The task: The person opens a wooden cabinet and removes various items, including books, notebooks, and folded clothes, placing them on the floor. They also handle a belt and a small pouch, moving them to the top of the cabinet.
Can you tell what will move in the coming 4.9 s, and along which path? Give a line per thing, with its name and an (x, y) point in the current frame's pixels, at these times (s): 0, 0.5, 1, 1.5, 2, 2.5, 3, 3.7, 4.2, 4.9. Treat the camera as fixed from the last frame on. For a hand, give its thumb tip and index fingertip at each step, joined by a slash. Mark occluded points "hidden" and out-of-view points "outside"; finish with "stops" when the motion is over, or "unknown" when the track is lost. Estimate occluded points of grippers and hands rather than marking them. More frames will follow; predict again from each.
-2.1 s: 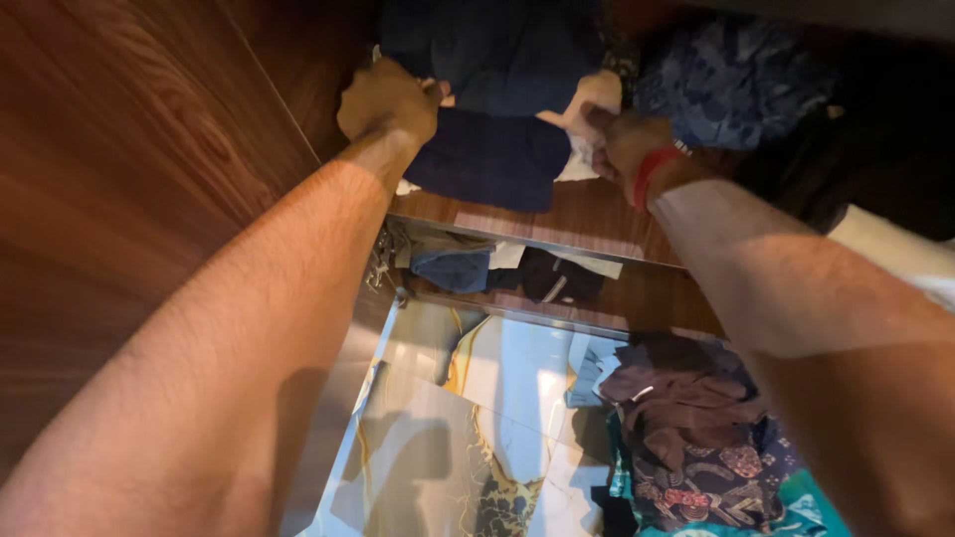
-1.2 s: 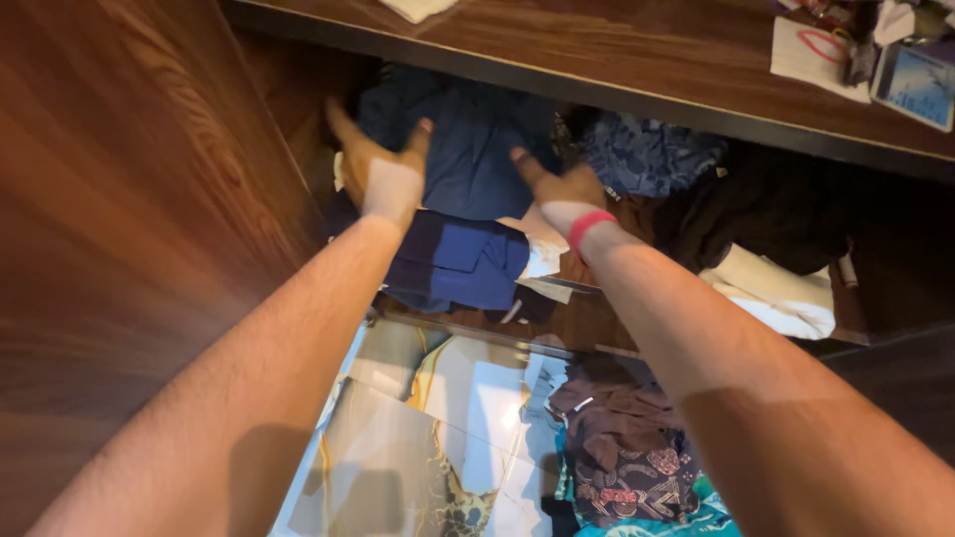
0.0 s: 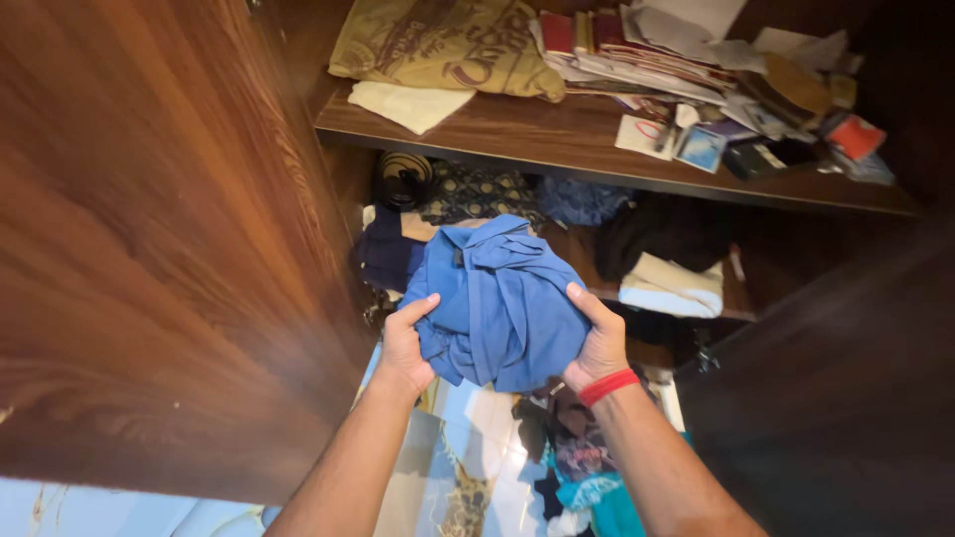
blue crumpled shirt: (497, 303) (633, 397) (654, 453) (633, 483) (611, 455) stops
coiled black leather belt: (403, 179) (403, 179) (403, 179) (403, 179) (403, 179) (403, 179) (405, 138) (403, 160) (499, 352) (597, 472)
left hand: (437, 297)/(459, 284) (571, 376)/(588, 360) (617, 430)/(625, 423) (606, 464)/(602, 456) (553, 410)/(535, 395) (384, 216)/(372, 212) (389, 166)/(376, 179) (394, 178)/(370, 184) (457, 312)/(465, 300) outside/(627, 521)
right hand: (573, 289)/(541, 276) (723, 408)/(678, 374) (731, 470)/(700, 436) (694, 506)/(689, 492) (689, 426)/(687, 430) (485, 217)/(476, 214) (428, 165)/(430, 153) (418, 187)/(434, 180) (531, 316)/(520, 298) (879, 438)/(725, 466)

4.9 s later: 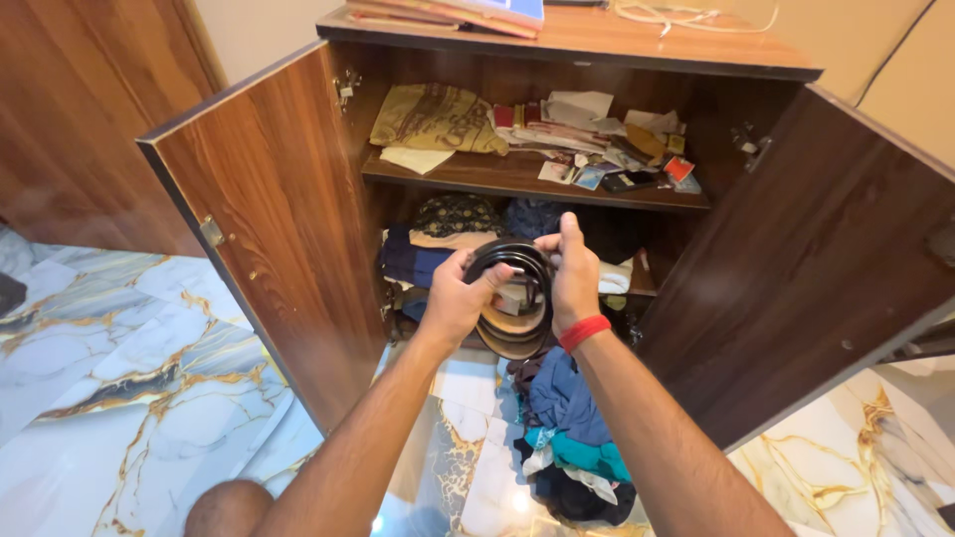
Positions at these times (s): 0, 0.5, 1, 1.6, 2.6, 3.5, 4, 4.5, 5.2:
coiled black leather belt: (510, 295) (493, 245) (483, 228) (496, 244) (535, 131) outside outside outside outside
left hand: (505, 267)/(500, 263) (468, 221)/(472, 238) (446, 204)/(456, 228) (467, 208)/(474, 227) (517, 127)/(500, 129) outside outside outside (601, 24)/outside
right hand: (572, 220)/(537, 249) (516, 319)/(506, 286) (510, 356)/(503, 340) (547, 242)/(549, 214) (572, 141)/(580, 98) outside outside outside (627, 7)/outside

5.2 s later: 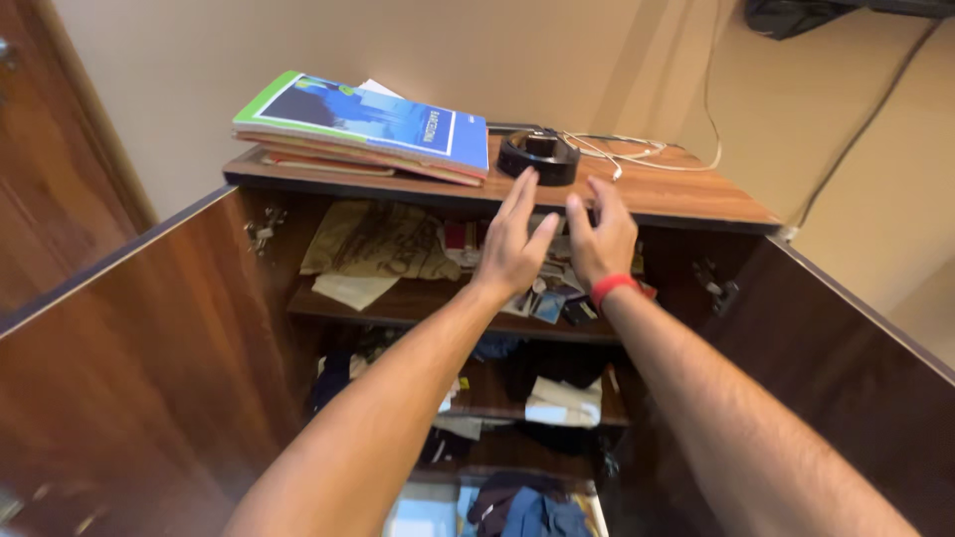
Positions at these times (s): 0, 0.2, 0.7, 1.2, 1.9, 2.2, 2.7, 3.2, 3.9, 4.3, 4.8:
black patterned cloth with cream circles: (382, 344) (382, 344) (382, 344) (382, 344) (397, 351) (403, 352) (409, 349) (423, 380) (505, 474) outside outside
left hand: (548, 219)/(527, 175) (483, 298)/(463, 252) (339, 439)/(321, 411) (361, 399)/(359, 393) (396, 361)/(369, 353) (400, 363)/(370, 358) (383, 336)/(368, 334) (387, 373)/(385, 370) (472, 462)/(488, 454) outside outside
right hand: (575, 202)/(591, 182) (562, 275)/(582, 242) (489, 435)/(502, 405) (447, 426)/(447, 419) (429, 352)/(440, 344) (434, 352)/(440, 352) (446, 326)/(446, 318) (471, 349)/(461, 346) (538, 461)/(523, 448) outside/(609, 536) outside

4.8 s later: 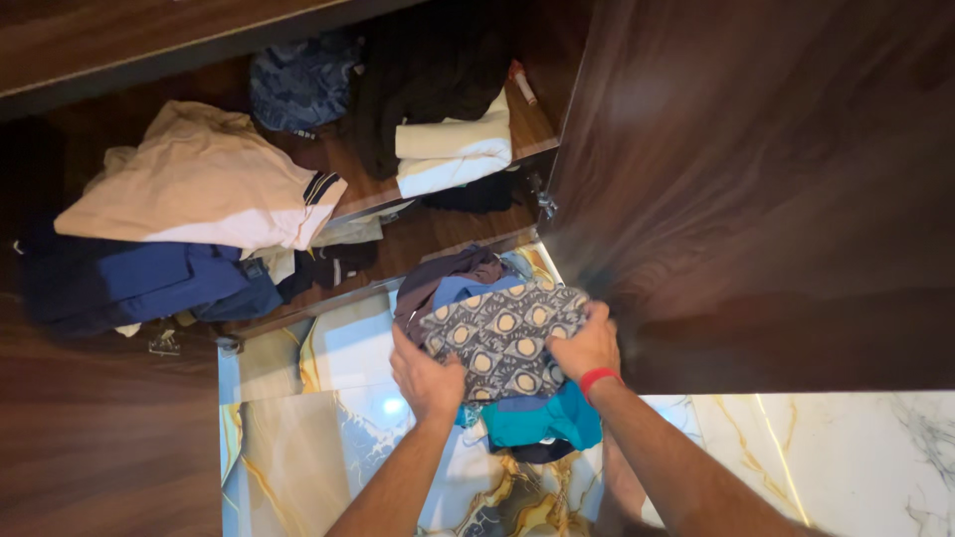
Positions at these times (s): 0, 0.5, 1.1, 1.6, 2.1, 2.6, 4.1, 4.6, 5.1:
black patterned cloth with cream circles: (504, 340) (505, 341) (417, 353) stops
peach shirt: (201, 182) (201, 182) (201, 182) (152, 178) (159, 161) (146, 147) (512, 359) (510, 358) (494, 339)
left hand: (457, 356)/(408, 327) (489, 389)/(484, 335) (262, 307)/(203, 269) (68, 186)/(58, 214) (169, 169)/(131, 178) (164, 161)/(155, 157) (452, 364)/(448, 338) (440, 366)/(437, 346) (426, 353)/(419, 329)
right hand: (547, 335)/(573, 306) (503, 373)/(498, 326) (385, 263)/(401, 220) (239, 126)/(273, 169) (223, 150)/(228, 172) (193, 118)/(191, 132) (557, 350)/(554, 330) (559, 347)/(559, 335) (542, 320)/(566, 309)

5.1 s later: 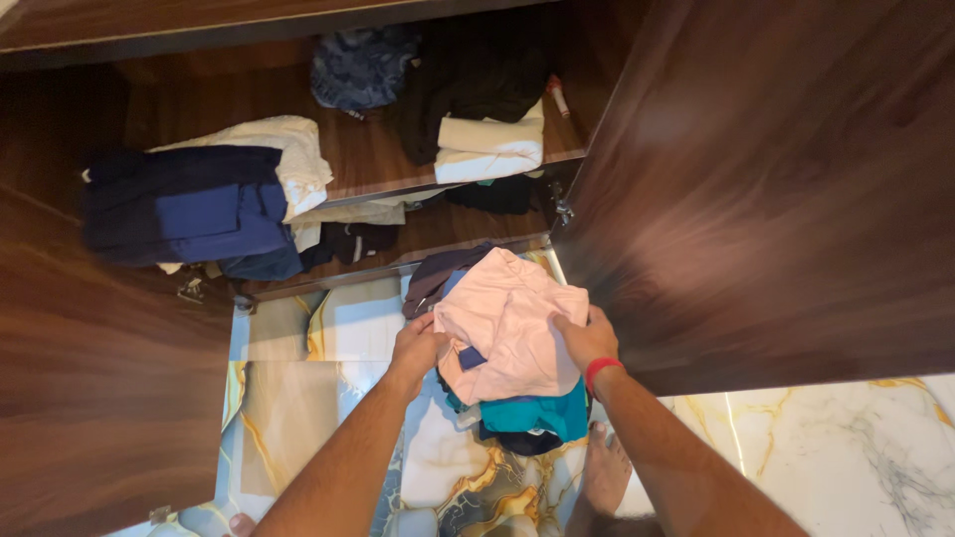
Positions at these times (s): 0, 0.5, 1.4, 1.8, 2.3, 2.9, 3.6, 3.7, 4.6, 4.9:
folded navy and white clothes: (194, 201) (194, 201) (215, 181) (218, 187) (290, 171) (344, 293) (343, 363) (345, 361) (336, 378) (336, 378)
left hand: (448, 335)/(441, 315) (310, 280)/(304, 266) (156, 179)/(81, 194) (147, 190)/(142, 202) (230, 183)/(232, 177) (300, 307)/(293, 291) (313, 386)/(306, 377) (316, 386)/(309, 378) (252, 300)/(248, 285) (128, 215)/(143, 223)
right hand: (556, 315)/(577, 309) (514, 254)/(528, 240) (241, 134)/(253, 143) (241, 163)/(254, 160) (333, 148)/(333, 120) (394, 285)/(397, 251) (391, 361)/(395, 338) (393, 359)/(398, 340) (406, 270)/(407, 259) (448, 153)/(451, 171)

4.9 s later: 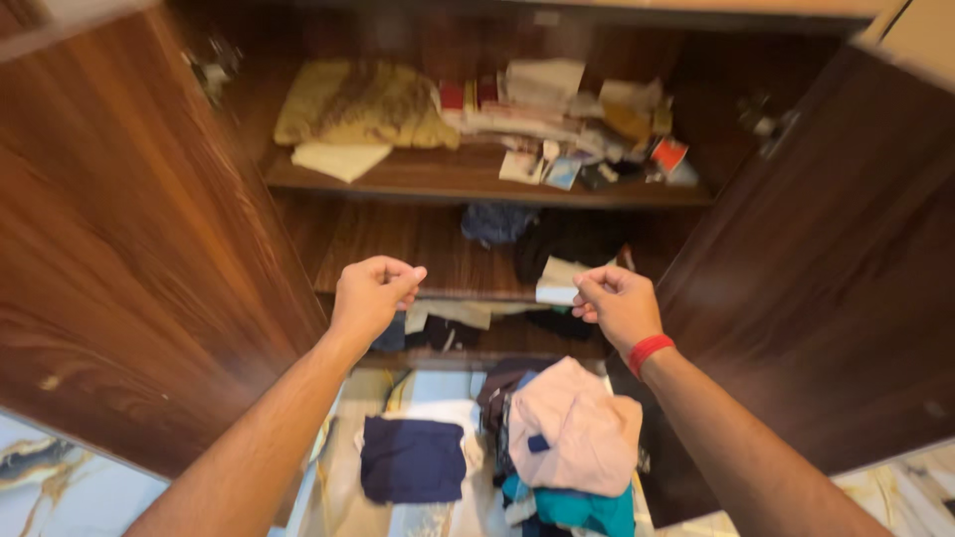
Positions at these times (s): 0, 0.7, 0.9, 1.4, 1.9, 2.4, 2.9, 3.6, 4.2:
stack of papers and red booklets: (515, 107) (515, 107) (515, 107) (504, 92) (503, 97) (503, 94) (498, 95) (495, 95) (494, 80)
left hand: (416, 273)/(414, 278) (450, 142)/(448, 143) (470, 136)/(462, 133) (486, 112)/(474, 107) (484, 118)/(469, 89) (487, 122)/(461, 84) (489, 123)/(460, 85) (489, 120)/(454, 86) (511, 97)/(476, 92)
right hand: (579, 277)/(576, 287) (527, 149)/(522, 149) (512, 124)/(509, 124) (524, 116)/(536, 94) (513, 134)/(532, 88) (518, 121)/(530, 91) (519, 114)/(526, 88) (527, 105)/(527, 79) (512, 99)/(516, 77)

